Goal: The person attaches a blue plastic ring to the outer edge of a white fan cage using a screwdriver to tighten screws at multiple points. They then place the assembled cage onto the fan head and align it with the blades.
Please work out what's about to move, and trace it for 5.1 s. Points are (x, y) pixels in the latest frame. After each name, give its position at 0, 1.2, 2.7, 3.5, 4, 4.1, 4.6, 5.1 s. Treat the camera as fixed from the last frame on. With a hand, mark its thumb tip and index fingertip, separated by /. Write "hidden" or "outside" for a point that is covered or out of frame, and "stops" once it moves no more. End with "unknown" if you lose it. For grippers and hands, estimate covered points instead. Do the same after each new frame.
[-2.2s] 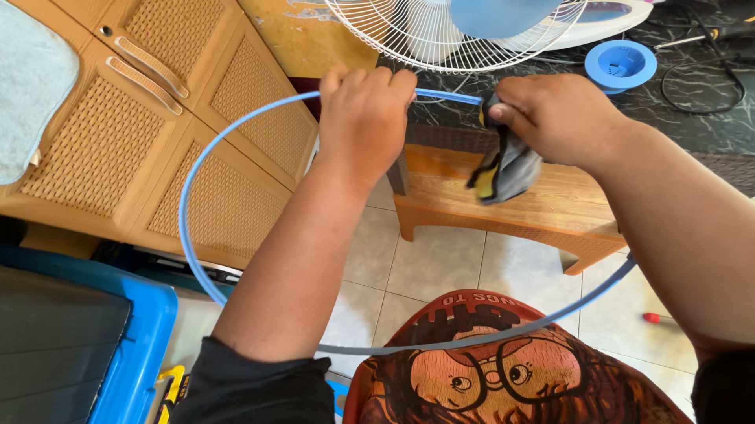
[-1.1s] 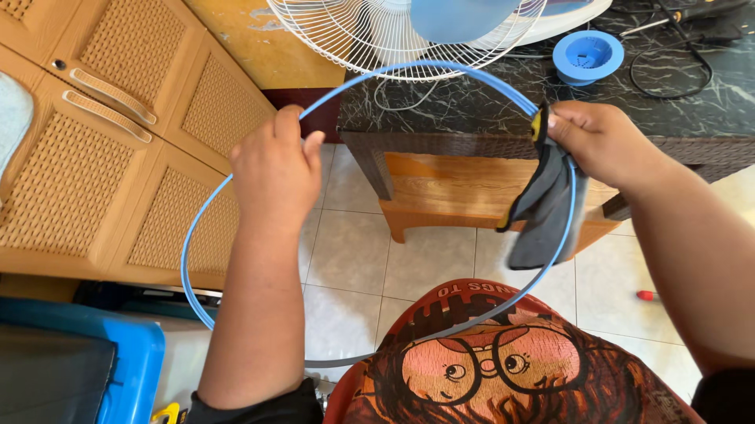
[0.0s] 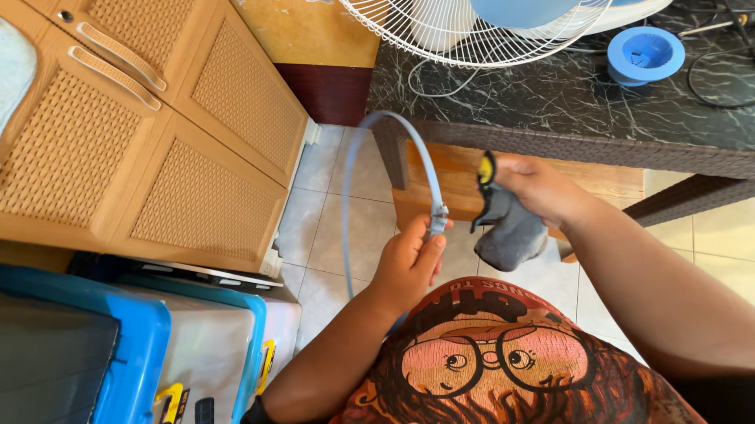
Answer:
blue plastic ring: (393, 218) (607, 264) outside outside outside outside outside outside
grey and yellow cloth: (507, 221) outside outside stops
left hand: (443, 239)/(451, 227) (619, 236)/(617, 231) outside outside outside outside outside outside
right hand: (489, 171)/(478, 178) outside unknown

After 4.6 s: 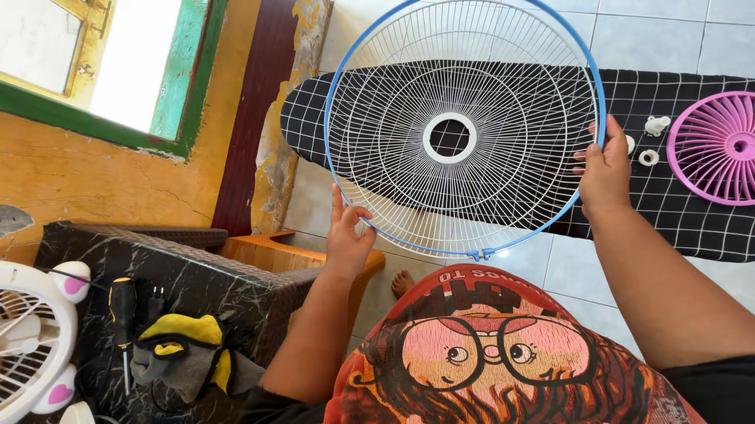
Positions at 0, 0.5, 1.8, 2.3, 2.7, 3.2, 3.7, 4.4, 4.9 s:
blue plastic ring: (465, 121) (465, 127) (465, 124) (466, 126) (465, 127) (468, 126) (464, 119) (452, 113) (440, 87)
white wire fan cage: (451, 135) (450, 136) (451, 133) (452, 134) (451, 134) (454, 133) (452, 126) (446, 124) (436, 105)
left hand: (372, 227)/(368, 217) (373, 232)/(370, 223) (370, 232)/(369, 224) (371, 232)/(363, 219) (369, 232)/(366, 221) (380, 233)/(384, 231) (379, 229)/(384, 225) (400, 243)/(402, 236) (414, 258)/(402, 239)
right hand: (593, 147)/(602, 117) (593, 153)/(601, 124) (588, 150)/(595, 122) (585, 156)/(594, 128) (584, 158)/(593, 129) (578, 159)/(601, 125) (555, 178)/(579, 141) (562, 180)/(585, 145) (506, 175)/(504, 131)

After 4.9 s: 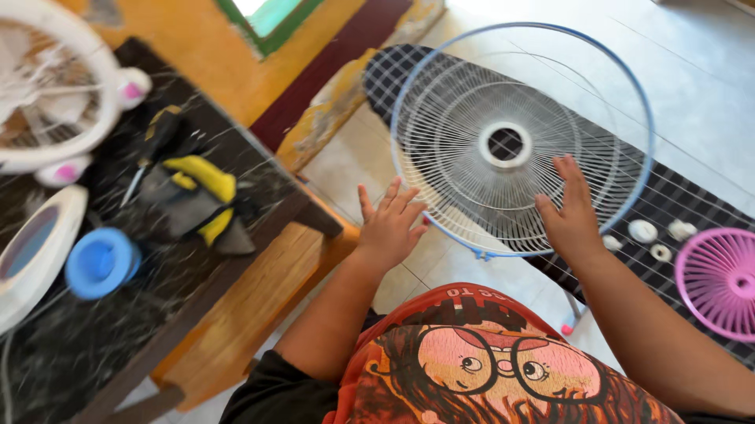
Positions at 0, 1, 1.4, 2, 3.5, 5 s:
blue plastic ring: (523, 139) (523, 139) (523, 139) (523, 139) (489, 153) outside
white wire fan cage: (507, 144) (507, 144) (507, 144) (507, 144) (493, 150) (501, 149)
black and yellow screwdriver: (151, 151) (166, 148) (190, 140) (403, 167) (631, 226) (599, 233)
left hand: (423, 230)/(423, 209) (154, 313)/(145, 300) (164, 310)/(159, 297) (321, 255)/(321, 238) (399, 145)/(398, 138) (518, 127)/(516, 118)
right hand: (540, 199)/(558, 161) (187, 142)/(157, 129) (204, 131)/(195, 115) (405, 190)/(421, 173) (619, 228)/(624, 233) (635, 127)/(639, 116)

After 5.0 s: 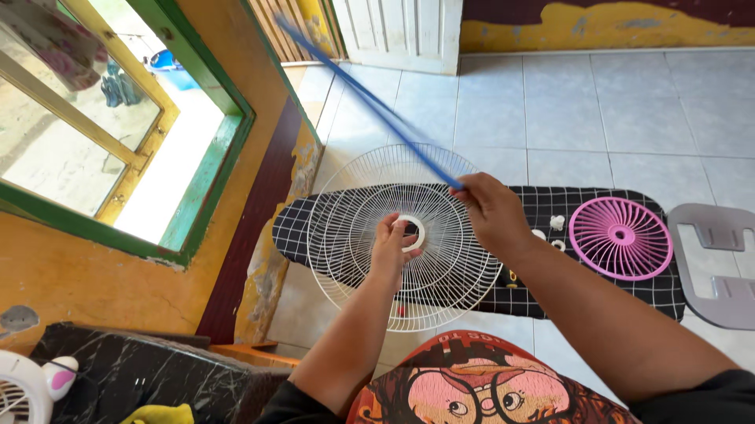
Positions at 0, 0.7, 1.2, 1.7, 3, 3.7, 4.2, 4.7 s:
blue plastic ring: (368, 101) (415, 212) (422, 209) (410, 224) stops
left hand: (400, 222)/(398, 214) (315, 243)/(307, 235) (316, 263)/(310, 250) (309, 271)/(302, 260) (313, 234)/(314, 231) (319, 206)/(316, 211) (317, 215)/(314, 219) (329, 243)/(308, 219)
right hand: (457, 196)/(454, 189) (512, 245)/(509, 239) (509, 259)/(518, 244) (508, 259)/(513, 249) (509, 210)/(511, 208) (497, 188)/(499, 187) (505, 214)/(510, 208) (505, 252)/(522, 228)

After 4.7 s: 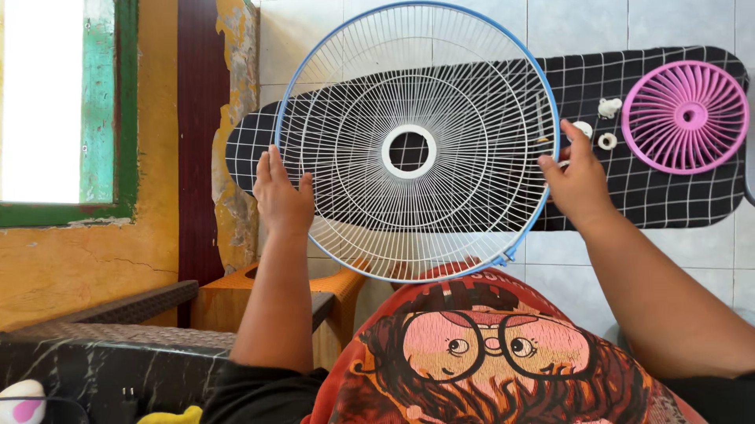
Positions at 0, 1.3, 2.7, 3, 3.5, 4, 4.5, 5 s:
blue plastic ring: (418, 141) (411, 147) (413, 152) (414, 154) stops
black and yellow screwdriver: (543, 141) (571, 183) (577, 256) (569, 254) (564, 258) (562, 256) (558, 251) (552, 240)
left hand: (308, 175)/(271, 147) (466, 271)/(492, 254) (469, 270)/(482, 252) (474, 272)/(476, 261) (474, 276)/(476, 267) (474, 276)/(476, 267) (475, 274)/(482, 262) (474, 273)/(477, 267)
right hand: (542, 161)/(566, 124) (546, 179)/(550, 155) (583, 238)/(576, 230) (577, 233)/(572, 227) (575, 234)/(568, 223) (576, 232)/(568, 222) (578, 203)/(559, 196) (576, 195)/(564, 190)

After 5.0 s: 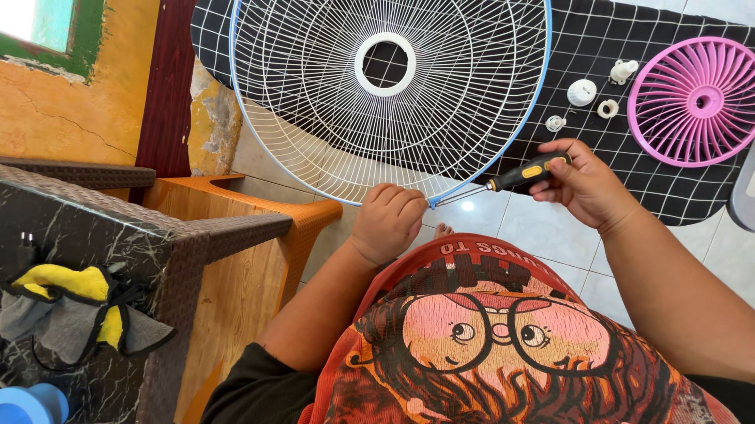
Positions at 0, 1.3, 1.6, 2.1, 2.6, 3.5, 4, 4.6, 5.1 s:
black and yellow screwdriver: (505, 181) (500, 185) (501, 189) (502, 186) (499, 184) (499, 190) (500, 195) (498, 191) (521, 188)
right hand: (554, 160)/(545, 153) (548, 166)/(534, 154) (549, 164)/(543, 172) (542, 182)/(538, 158) (551, 157)/(537, 147) (550, 166)/(534, 155) (552, 165)/(539, 187) (547, 167)/(539, 182) (571, 163)/(560, 179)

